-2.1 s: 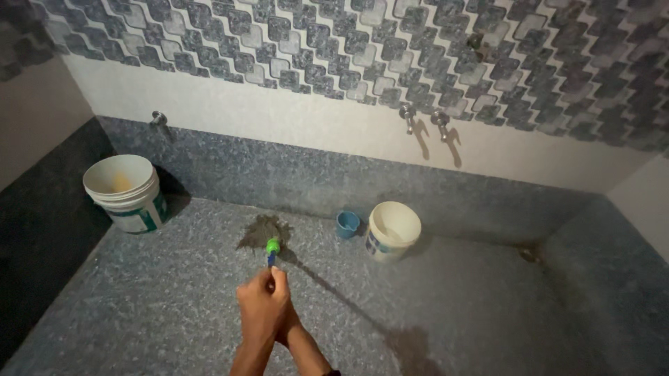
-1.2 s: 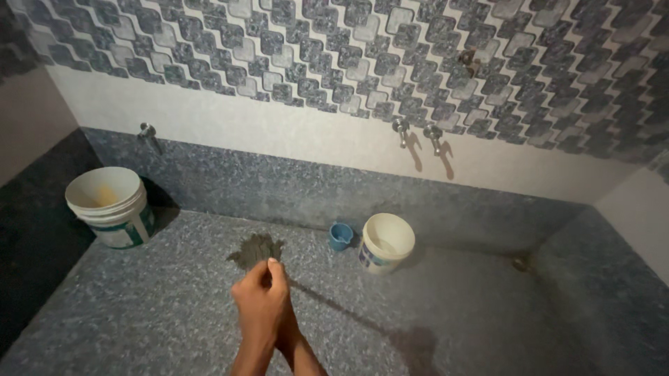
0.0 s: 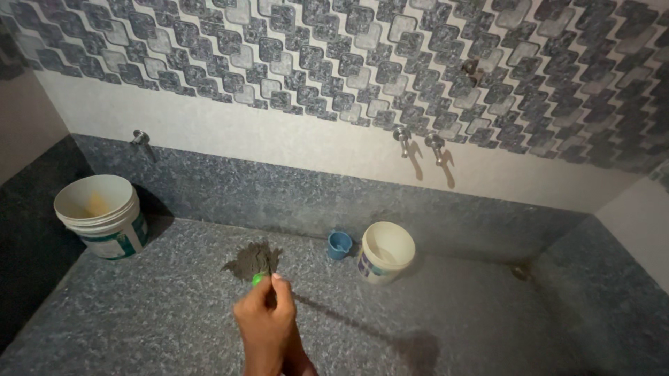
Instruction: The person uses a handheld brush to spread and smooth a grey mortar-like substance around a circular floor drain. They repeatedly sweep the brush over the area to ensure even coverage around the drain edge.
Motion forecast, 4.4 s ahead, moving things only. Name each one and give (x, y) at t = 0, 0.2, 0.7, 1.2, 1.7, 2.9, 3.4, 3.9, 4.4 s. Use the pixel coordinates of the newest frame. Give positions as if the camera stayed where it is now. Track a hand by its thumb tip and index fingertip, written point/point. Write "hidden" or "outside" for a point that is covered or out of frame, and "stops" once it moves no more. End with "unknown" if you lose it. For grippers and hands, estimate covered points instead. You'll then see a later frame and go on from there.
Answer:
grey string mop with green collar and blue handle: (257, 272) (255, 263) (260, 243) (231, 253) (250, 253) hidden (257, 274) (255, 270) (261, 279)
left hand: (279, 277)/(280, 291) (270, 270)/(273, 284) (253, 260)/(255, 271) (282, 199)/(281, 209) (279, 262)/(277, 276) (279, 253)/(277, 269) (275, 291)/(274, 297) (269, 279)/(273, 292) (277, 299)/(278, 308)
right hand: (277, 295)/(267, 299) (266, 299)/(256, 293) (249, 289)/(241, 285) (264, 229)/(261, 217) (257, 294)/(254, 280) (258, 285)/(252, 280) (274, 288)/(255, 288) (256, 299)/(253, 284) (276, 295)/(262, 299)

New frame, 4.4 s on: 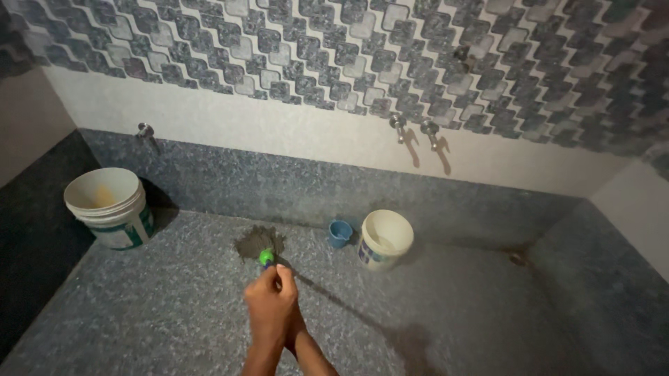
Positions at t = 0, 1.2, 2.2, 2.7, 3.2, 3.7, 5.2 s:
left hand: (281, 267)/(282, 277) (273, 263)/(270, 276) (262, 267)/(263, 276) (264, 263)/(266, 277) (275, 261)/(275, 276) (284, 267)/(283, 275) (296, 264)/(294, 275)
right hand: (280, 272)/(267, 275) (237, 311)/(257, 276) (260, 282)/(243, 282) (250, 310)/(252, 291) (257, 299)/(258, 287) (274, 278)/(259, 278) (277, 281)/(266, 277)

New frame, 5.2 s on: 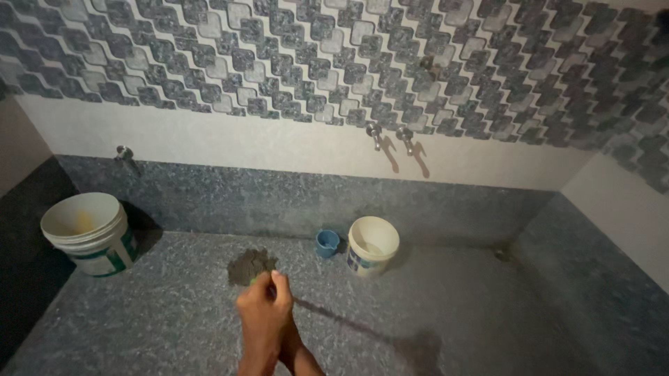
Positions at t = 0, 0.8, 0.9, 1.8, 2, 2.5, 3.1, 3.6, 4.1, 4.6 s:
grey string mop with green collar and blue handle: (253, 269) (245, 259) (247, 262) (246, 250) (245, 251) (253, 261) (253, 250) (251, 258) (253, 255) (256, 251)
left hand: (276, 273)/(275, 284) (249, 266)/(250, 274) (250, 268)/(252, 273) (245, 247)/(246, 256) (243, 250)/(245, 263) (262, 263)/(263, 268) (257, 249)/(257, 263) (261, 263)/(260, 274) (254, 252)/(253, 263) (252, 253)/(254, 262)
right hand: (260, 293)/(250, 290) (237, 307)/(234, 291) (241, 301)/(236, 290) (234, 293)/(228, 281) (243, 284)/(227, 282) (252, 295)/(252, 280) (243, 283)/(242, 267) (246, 286)/(245, 276) (231, 295)/(232, 278) (238, 296)/(240, 278)

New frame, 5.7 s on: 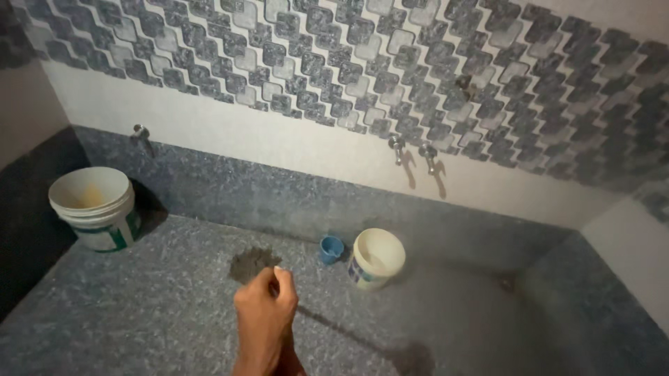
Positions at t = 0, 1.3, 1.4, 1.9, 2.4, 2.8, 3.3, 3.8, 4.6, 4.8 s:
grey string mop with green collar and blue handle: (255, 265) (261, 263) (260, 267) (260, 259) (262, 276) (270, 278) (269, 263) (268, 269) (268, 276) (265, 273)
left hand: (281, 270)/(279, 281) (263, 298)/(263, 304) (261, 307)/(260, 315) (271, 262)/(274, 274) (252, 303)/(250, 312) (245, 251)/(245, 260) (254, 259)/(256, 269) (259, 243)/(257, 258) (271, 291)/(268, 302) (284, 233)/(279, 246)
right hand: (261, 307)/(249, 302) (268, 284)/(255, 284) (267, 286)/(255, 285) (238, 307)/(247, 282) (252, 307)/(234, 313) (220, 289)/(232, 266) (232, 301)/(244, 273) (228, 284)/(236, 259) (244, 307)/(255, 284) (252, 276)/(267, 250)

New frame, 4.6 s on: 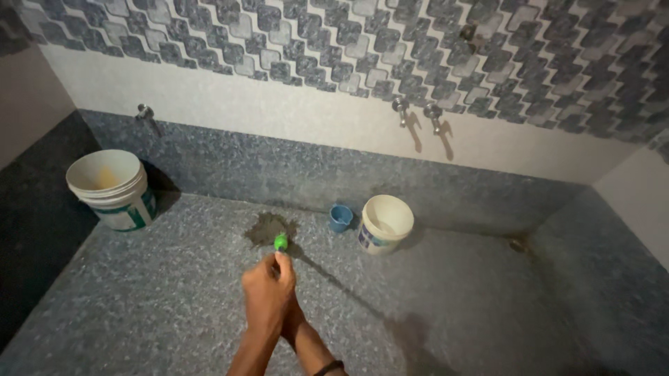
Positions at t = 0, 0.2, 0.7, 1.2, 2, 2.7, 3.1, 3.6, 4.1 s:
grey string mop with green collar and blue handle: (279, 240) (277, 237) (270, 228) (271, 223) (272, 215) (283, 234) (284, 231) (285, 228) (279, 218)
left hand: (283, 251)/(281, 262) (291, 194)/(288, 207) (310, 217)/(307, 233) (319, 215)/(315, 224) (298, 213)/(297, 223) (297, 262)/(294, 272) (289, 216)/(290, 228) (286, 255)/(285, 264) (292, 221)/(291, 232)
right hand: (259, 271)/(268, 250) (265, 240)/(278, 216) (276, 266)/(281, 242) (277, 265)/(280, 243) (268, 256)/(270, 237) (283, 278)/(273, 281) (258, 263)/(262, 243) (286, 268)/(269, 277) (265, 262)/(265, 244)

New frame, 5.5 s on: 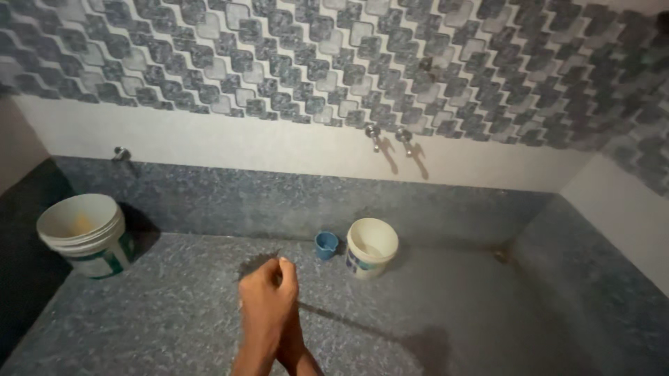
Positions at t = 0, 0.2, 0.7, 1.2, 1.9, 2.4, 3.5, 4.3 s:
grey string mop with green collar and blue handle: (257, 262) (258, 261) (260, 265) (263, 266) (267, 267) hidden (264, 269) (255, 234)
left hand: (284, 259)/(283, 273) (288, 258)/(286, 270) (263, 274)/(261, 287) (253, 248)/(254, 259) (271, 287)/(272, 295) (279, 248)/(278, 261) (273, 273)/(273, 277) (275, 225)/(275, 233)
right hand: (261, 296)/(260, 280) (250, 299)/(269, 273) (262, 287)/(248, 286) (231, 294)/(233, 272) (263, 304)/(254, 293) (250, 298)/(258, 273) (279, 276)/(278, 283) (257, 271)/(254, 257)

